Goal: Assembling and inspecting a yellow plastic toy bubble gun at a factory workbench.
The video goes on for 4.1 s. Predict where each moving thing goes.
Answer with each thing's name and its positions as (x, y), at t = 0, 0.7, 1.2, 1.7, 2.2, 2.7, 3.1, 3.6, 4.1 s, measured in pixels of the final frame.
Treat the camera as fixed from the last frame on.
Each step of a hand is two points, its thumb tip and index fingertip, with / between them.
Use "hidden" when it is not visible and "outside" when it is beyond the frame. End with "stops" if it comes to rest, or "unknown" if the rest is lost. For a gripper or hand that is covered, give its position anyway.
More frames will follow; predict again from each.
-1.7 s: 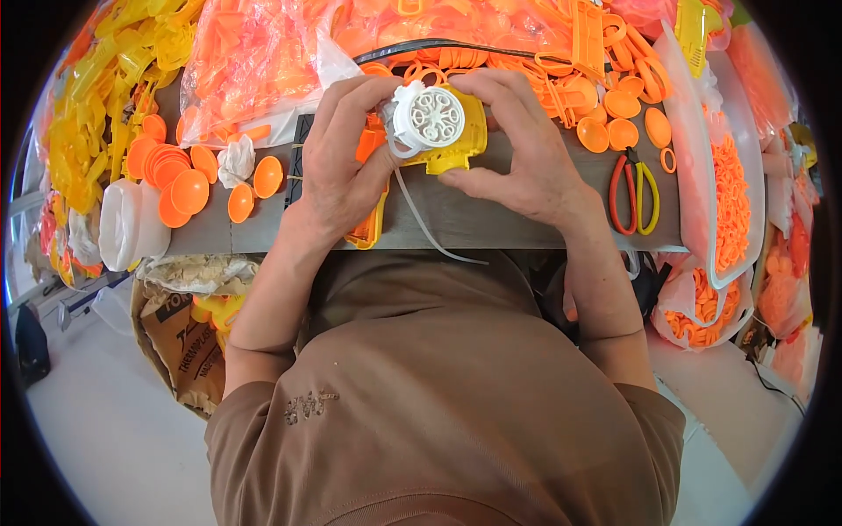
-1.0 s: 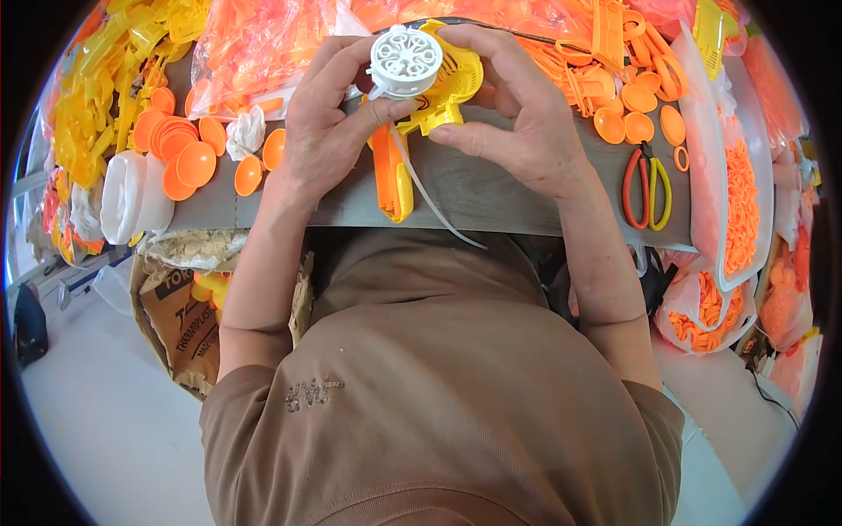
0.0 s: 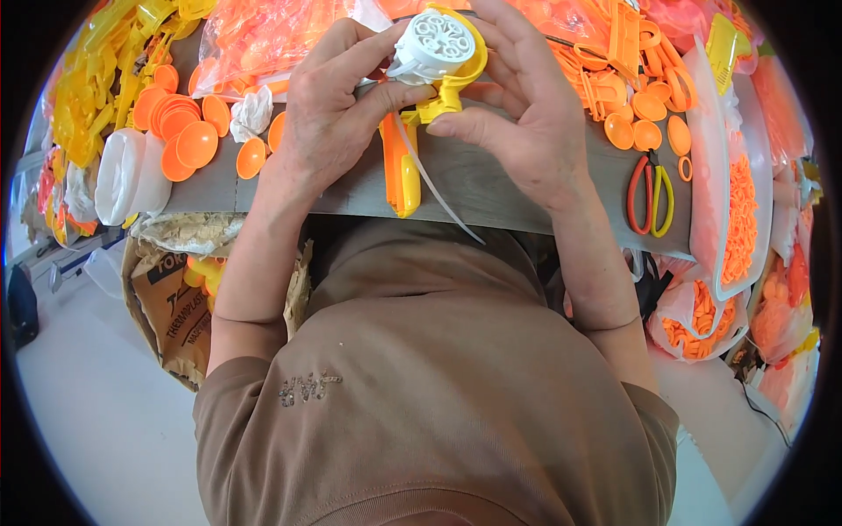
white bubble mechanism with tube: (433, 47) (500, 77) (506, 82) stops
yellow gun shell half with orange battery holder: (408, 125) (429, 158) (438, 123) (446, 119) (434, 108) stops
scissors with red and yellow handles: (650, 179) (650, 179) (650, 179) (650, 179) (650, 179) (647, 180) (653, 217) (548, 294) (533, 285)
left hand: (407, 92)/(407, 46) (472, 95)/(479, 57) (443, 152)/(450, 98) (452, 142)/(456, 87) (455, 228)/(459, 199) (493, 248)/(501, 253) (495, 254)/(506, 246) (497, 255)/(509, 241) (498, 256)/(513, 243)
right hand: (435, 128)/(503, 15) (501, 129)/(528, 64) (463, 256)/(469, 231) (451, 256)/(451, 241) (491, 281)/(488, 270) (644, 198)/(656, 180) (654, 243)/(669, 213) (549, 344)/(547, 256) (517, 317)/(524, 268)

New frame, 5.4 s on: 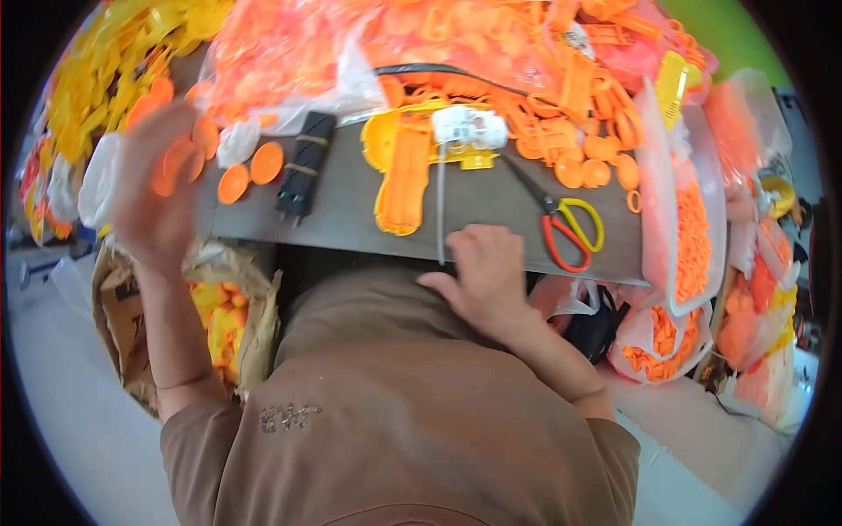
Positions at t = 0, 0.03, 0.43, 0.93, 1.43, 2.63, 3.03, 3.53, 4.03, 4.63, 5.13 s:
small clear plastic cap: hidden hidden hidden hidden hidden (514, 170) (497, 166) (480, 184) (486, 178) (481, 198) (485, 204)
left hand: (151, 164)/(150, 133) (219, 178)/(223, 140) (464, 242)/(485, 223) (479, 222)/(481, 209) (473, 225)/(474, 215) (477, 188)/(480, 184) (472, 184)/(469, 180) (456, 190)/(461, 182) (466, 186)/(474, 159) (465, 207)/(499, 159) (470, 209)/(512, 163)
right hand: (450, 278)/(466, 242) (441, 273)/(457, 243) (489, 241)/(495, 232) (501, 208)/(498, 202) (670, 144)/(671, 144) (540, 176)/(517, 145) (513, 178)/(498, 135) (470, 206)/(489, 162) (483, 197)/(499, 150) (487, 204)/(480, 190) (492, 208)/(486, 207)

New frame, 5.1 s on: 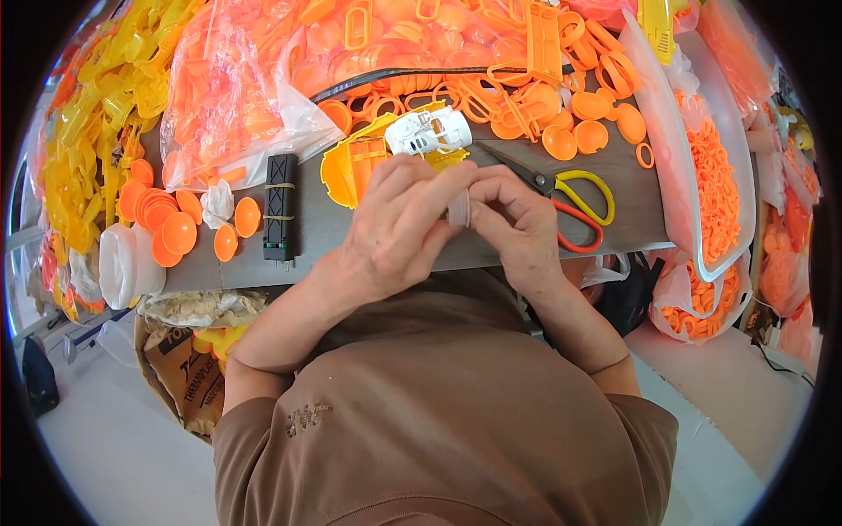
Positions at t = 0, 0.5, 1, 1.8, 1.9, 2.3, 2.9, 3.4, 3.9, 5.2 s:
small clear plastic cap: (459, 208) (435, 162) (437, 171) (440, 172) (438, 172) (441, 167) (441, 159) (443, 163) hidden (465, 164)
left hand: (446, 215)/(469, 164) (434, 186)/(423, 111) (427, 185)/(441, 150) (434, 187)/(452, 165) (433, 184)/(450, 165) (435, 173)/(449, 155) (434, 165)/(443, 149) (436, 165)/(443, 149) (425, 193)/(451, 165) (393, 225)/(375, 160)
right hand: (472, 207)/(465, 207) (535, 139)/(509, 153) (454, 175)/(460, 179) (481, 175)/(476, 158) (483, 176)/(475, 152) (481, 175)/(472, 149) (477, 180)/(467, 146) (474, 187)/(467, 148) (438, 178)/(451, 142) (696, 114)/(694, 114)

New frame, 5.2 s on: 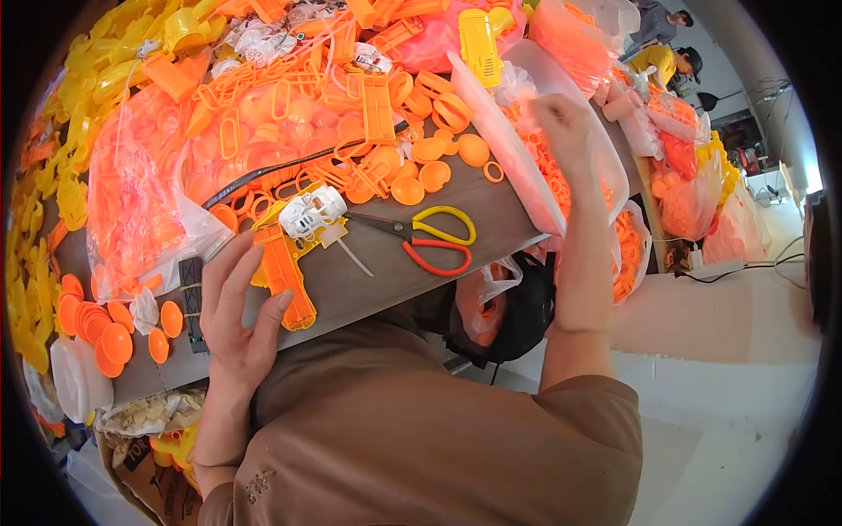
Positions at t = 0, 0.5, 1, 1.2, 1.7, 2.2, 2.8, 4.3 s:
orange ring trigger: hidden (302, 323) (304, 260) (304, 258) (301, 271) (302, 265) stops
black battery pack with rubber bands: (193, 302) (193, 302) (193, 302) (193, 302) (193, 302) (193, 302) (177, 290) (213, 250)
left hand: (286, 293)/(259, 244) (298, 307)/(301, 303) (298, 295)/(282, 248) (302, 296)/(290, 245) (301, 289)/(300, 251) (301, 287)/(292, 249) (192, 317)/(163, 290) (257, 246)/(236, 228)
right hand: (525, 116)/(525, 116) (331, 329)/(321, 314) (328, 275)/(320, 262) (328, 271)/(325, 262) (327, 279)/(324, 268) (324, 275)/(319, 264) (318, 326)/(295, 289) (315, 331)/(291, 305)

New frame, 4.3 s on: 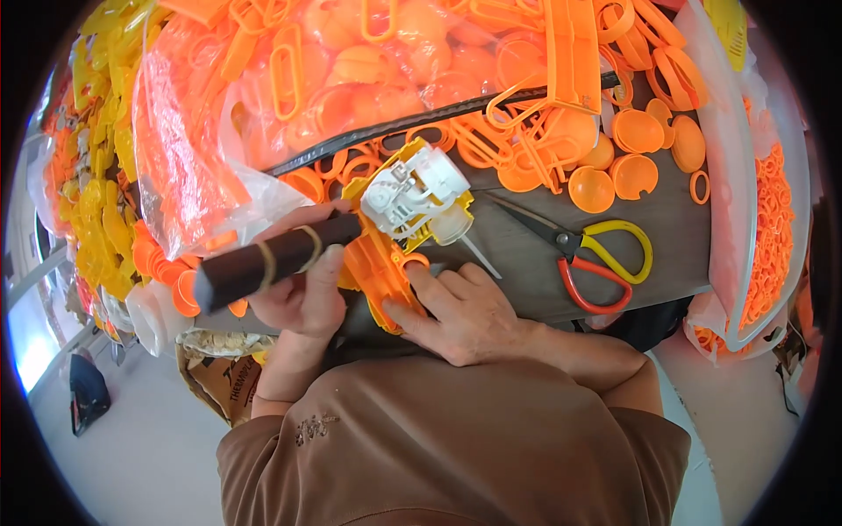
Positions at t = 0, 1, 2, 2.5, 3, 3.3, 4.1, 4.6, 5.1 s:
yellow gun shell half with orange battery holder: (376, 256) (376, 256) (376, 256) (376, 256) (376, 256) (376, 256) (364, 291) (371, 284) (384, 299)
orange ring trigger: (414, 264) (408, 269) (415, 248) (395, 270) (395, 270) (395, 270) (395, 270) (395, 270) (405, 290)
black battery pack with rubber bands: (276, 260) (270, 257) (282, 300) (266, 313) stops
yellow vented gun shell half: (128, 157) (128, 157) (128, 157) (136, 145) (158, 254) (231, 392) (374, 228) (385, 220) (396, 229)
left hand: (343, 246)/(312, 218) (314, 260)/(266, 227) (304, 295)/(287, 277) (137, 157)/(122, 154) (53, 255)/(52, 242) (165, 406)/(152, 386) (378, 269)/(335, 192) (386, 262)/(351, 189) (396, 283)/(357, 216)
right hand: (414, 327)/(390, 300) (416, 326)/(390, 298) (416, 303)/(396, 279) (423, 307)/(420, 283) (388, 323)/(365, 309) (329, 346)/(285, 320) (526, 274)/(509, 252) (500, 249)/(493, 209) (442, 256)/(466, 182)

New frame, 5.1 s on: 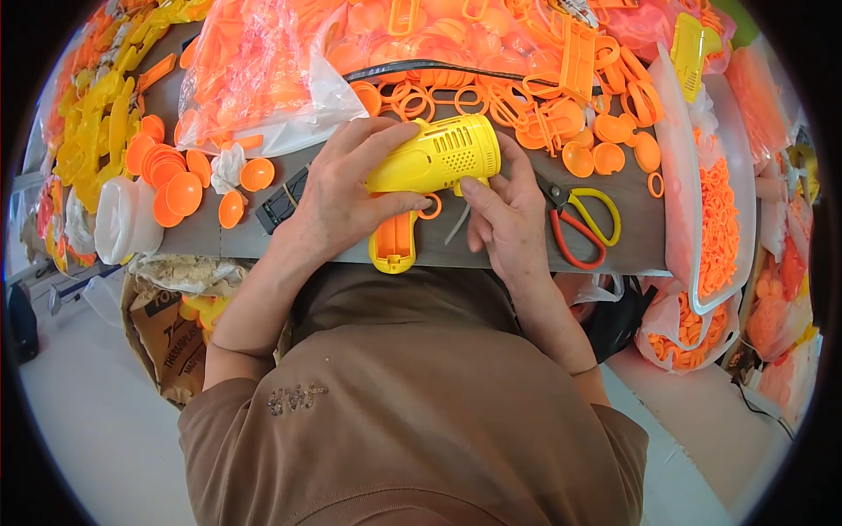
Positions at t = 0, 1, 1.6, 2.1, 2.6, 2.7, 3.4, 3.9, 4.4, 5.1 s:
white bubble mechanism with tube: hidden (495, 255) (501, 243) (507, 231) (514, 216) (484, 185) (186, 119) hidden hidden hidden
yellow gun shell half with orange battery holder: (395, 226) (409, 213) (442, 207) (395, 177) (411, 161) (402, 152) (312, 235) (333, 251) (368, 186) (372, 203)
small clear plastic cap: hidden hidden hidden hidden hidden hidden (247, 120) (281, 127) (312, 78) (317, 92)
orange ring trigger: (429, 205) hidden hidden hidden hidden hidden (321, 173) (333, 190) (356, 123) (370, 140)
yellow vented gun shell half: (428, 159) (401, 277) (389, 270) (324, 251) (371, 220) (378, 202) (252, 189) (301, 198) (318, 152) (319, 166)
orange round end cap: (578, 159) (578, 159) (578, 159) (578, 159) (578, 159) (578, 159) (578, 159) (578, 159) (580, 155) (476, 174)
left hand: (418, 203)/(411, 128) (384, 279)/(382, 205) (408, 284)/(394, 183) (321, 245)/(341, 141) (335, 190)/(365, 112) (410, 264)/(400, 95) (231, 212)/(287, 101) (248, 214)/(296, 120) (272, 138)/(306, 92) (286, 151)/(313, 92)
right hand: (466, 182)/(486, 141) (455, 344)/(482, 161) (441, 313)/(496, 200) (434, 304)/(506, 173) (431, 247)/(479, 134) (423, 230)/(440, 114) (403, 276)/(402, 178) (414, 274)/(413, 197) (575, 172)/(585, 160) (490, 180)/(469, 160)

